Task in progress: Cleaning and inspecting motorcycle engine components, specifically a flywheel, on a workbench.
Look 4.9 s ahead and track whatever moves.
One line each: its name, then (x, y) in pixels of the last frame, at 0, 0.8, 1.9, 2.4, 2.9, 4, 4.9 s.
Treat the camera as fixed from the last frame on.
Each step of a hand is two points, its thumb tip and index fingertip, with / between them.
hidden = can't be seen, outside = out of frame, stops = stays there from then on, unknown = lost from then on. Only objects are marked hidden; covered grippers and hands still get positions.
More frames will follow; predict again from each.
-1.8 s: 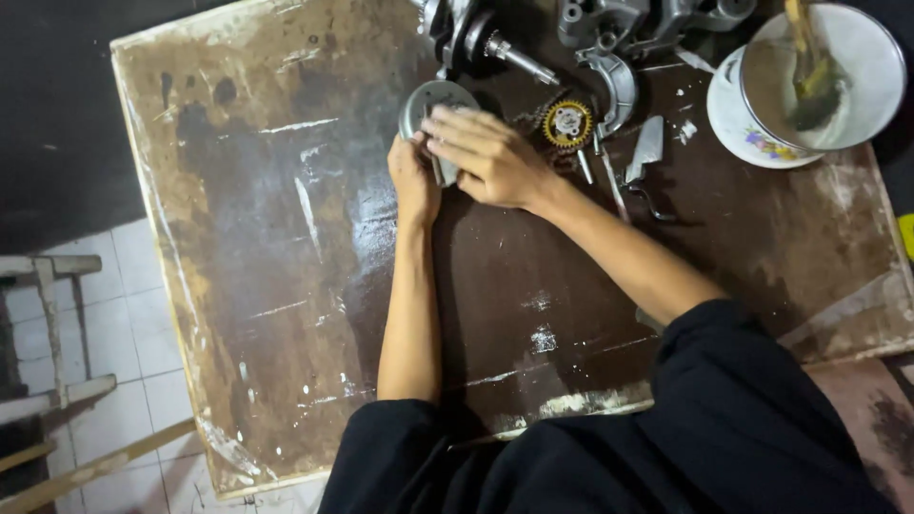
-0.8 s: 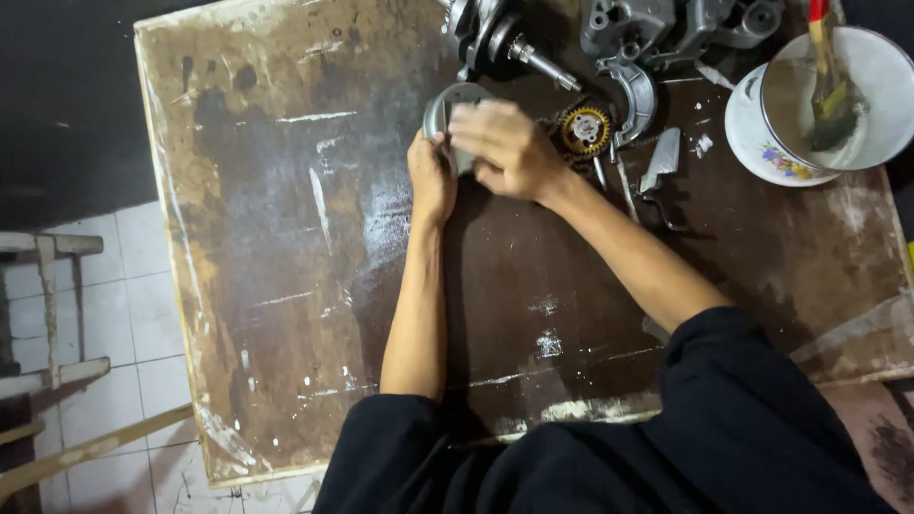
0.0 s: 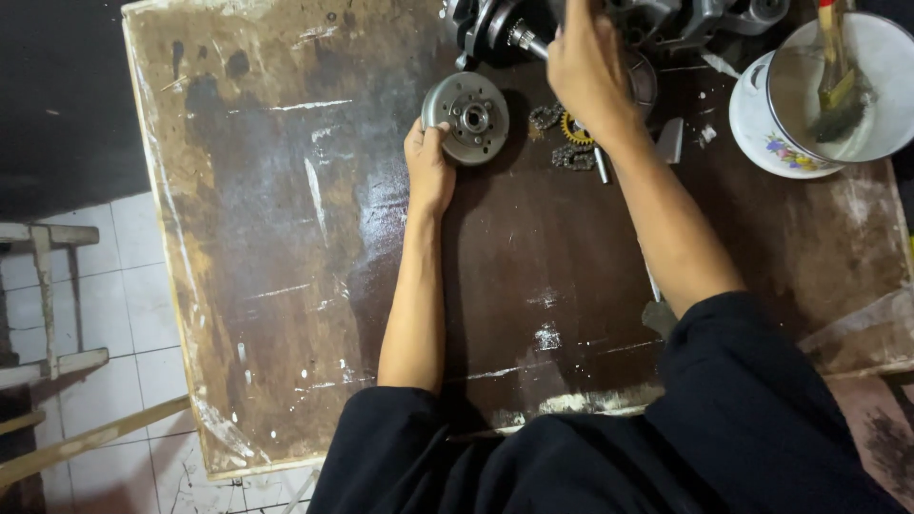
flat gray sanding stone: hidden hidden hidden hidden hidden (525, 100) (496, 145)
left hand: (440, 123)/(448, 113) (434, 125)/(441, 115) (449, 118)/(462, 99) (445, 118)/(456, 91) (446, 114)/(460, 104) (437, 137)/(447, 130) (443, 138)/(445, 121)
right hand: (563, 34)/outside outside (802, 102)/(799, 85) unknown

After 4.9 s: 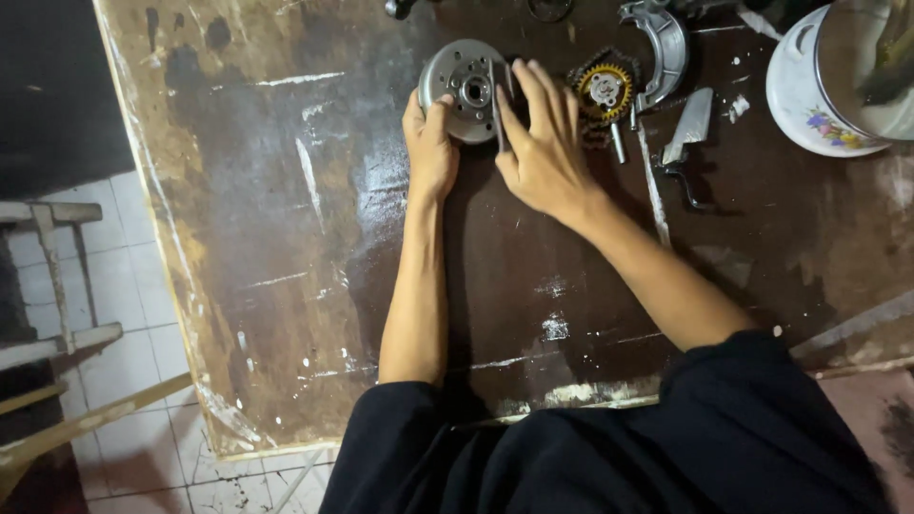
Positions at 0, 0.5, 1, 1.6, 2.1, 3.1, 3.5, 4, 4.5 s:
round gray metal flywheel: (468, 91) (469, 87) (470, 89) (470, 88) (469, 90) (473, 84) (462, 85) (467, 72) (466, 69)
flat gray sanding stone: (501, 104) (501, 105) (500, 92) (499, 88) (497, 90) (501, 85) (497, 106) (499, 78) (500, 68)
left hand: (444, 97)/(446, 77) (448, 93)/(451, 74) (449, 91)/(450, 71) (448, 90)/(449, 70) (449, 93)/(452, 77) (450, 88)/(453, 66) (440, 87)/(442, 63) (444, 74)/(447, 50) (443, 71)/(445, 47)
right hand: (508, 142)/(499, 80) (505, 138)/(498, 79) (512, 137)/(502, 81) (512, 132)/(502, 70) (500, 123)/(499, 63) (506, 128)/(504, 69) (503, 132)/(497, 70) (505, 127)/(502, 65) (509, 116)/(502, 49)

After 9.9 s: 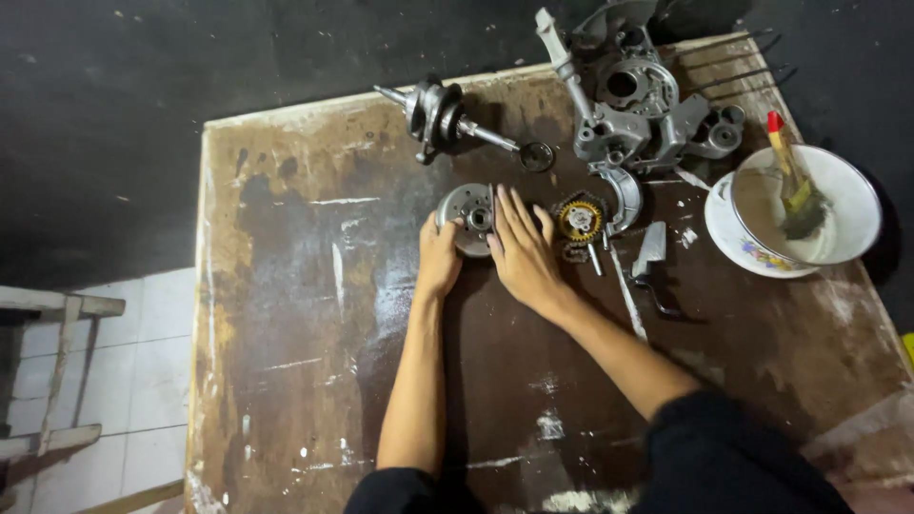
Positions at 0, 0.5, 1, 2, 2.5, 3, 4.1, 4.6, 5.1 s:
flat gray sanding stone: (494, 214) (492, 225) (500, 227) (496, 211) (496, 228) (493, 211) (496, 236) (494, 211) (497, 224)

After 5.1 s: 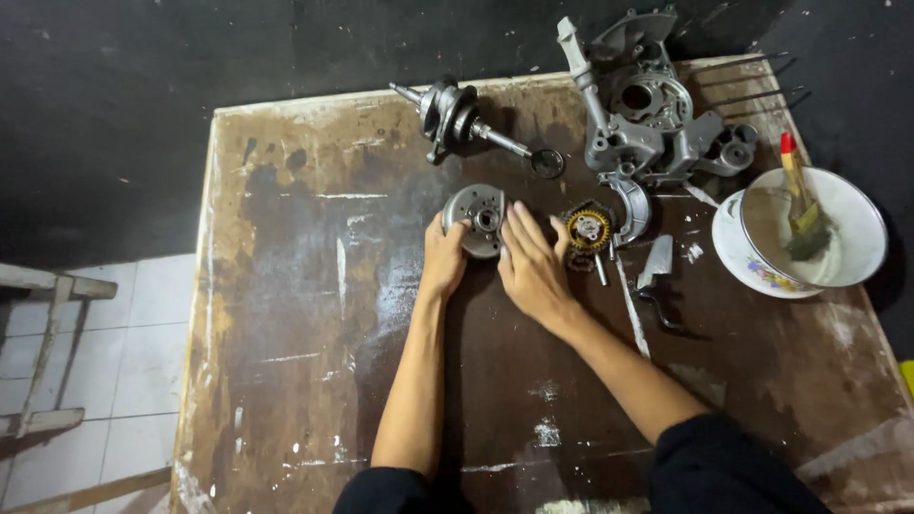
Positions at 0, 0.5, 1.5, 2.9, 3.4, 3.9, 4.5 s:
flat gray sanding stone: (504, 223) (502, 224) (500, 223) (498, 209) (500, 227) (495, 207) (495, 215)

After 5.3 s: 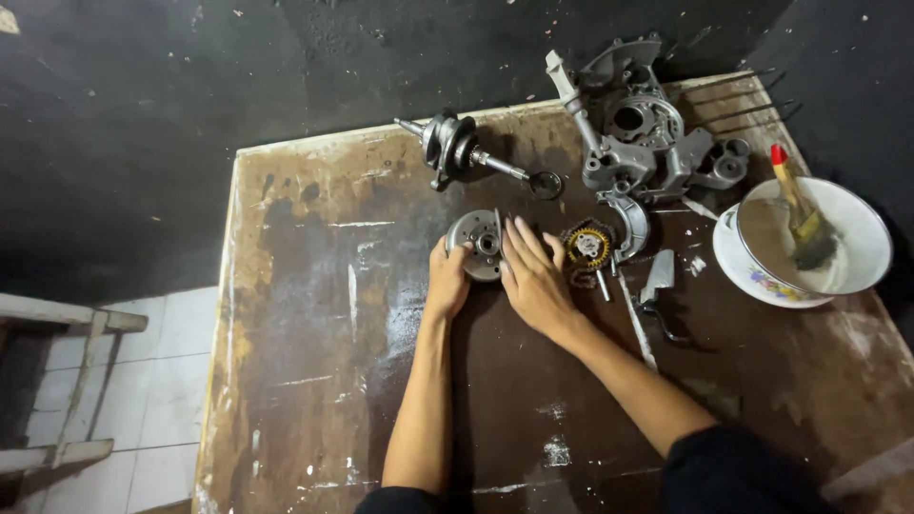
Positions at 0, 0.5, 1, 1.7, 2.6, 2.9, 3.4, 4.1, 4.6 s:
round gray metal flywheel: (480, 246) (482, 248) (483, 247) (482, 248) (483, 249) (484, 245) (487, 254) (497, 254) (499, 252)
flat gray sanding stone: (500, 238) (500, 241) (503, 246) (502, 252) (505, 255) (506, 241) (509, 261) (526, 252) (524, 243)
right hand: (504, 269)/(504, 236) (506, 267)/(507, 237) (504, 273)/(505, 241) (503, 276)/(504, 244) (500, 279)/(508, 242) (498, 276)/(510, 239) (511, 263)/(513, 246) (519, 247)/(517, 249) (520, 244)/(514, 239)

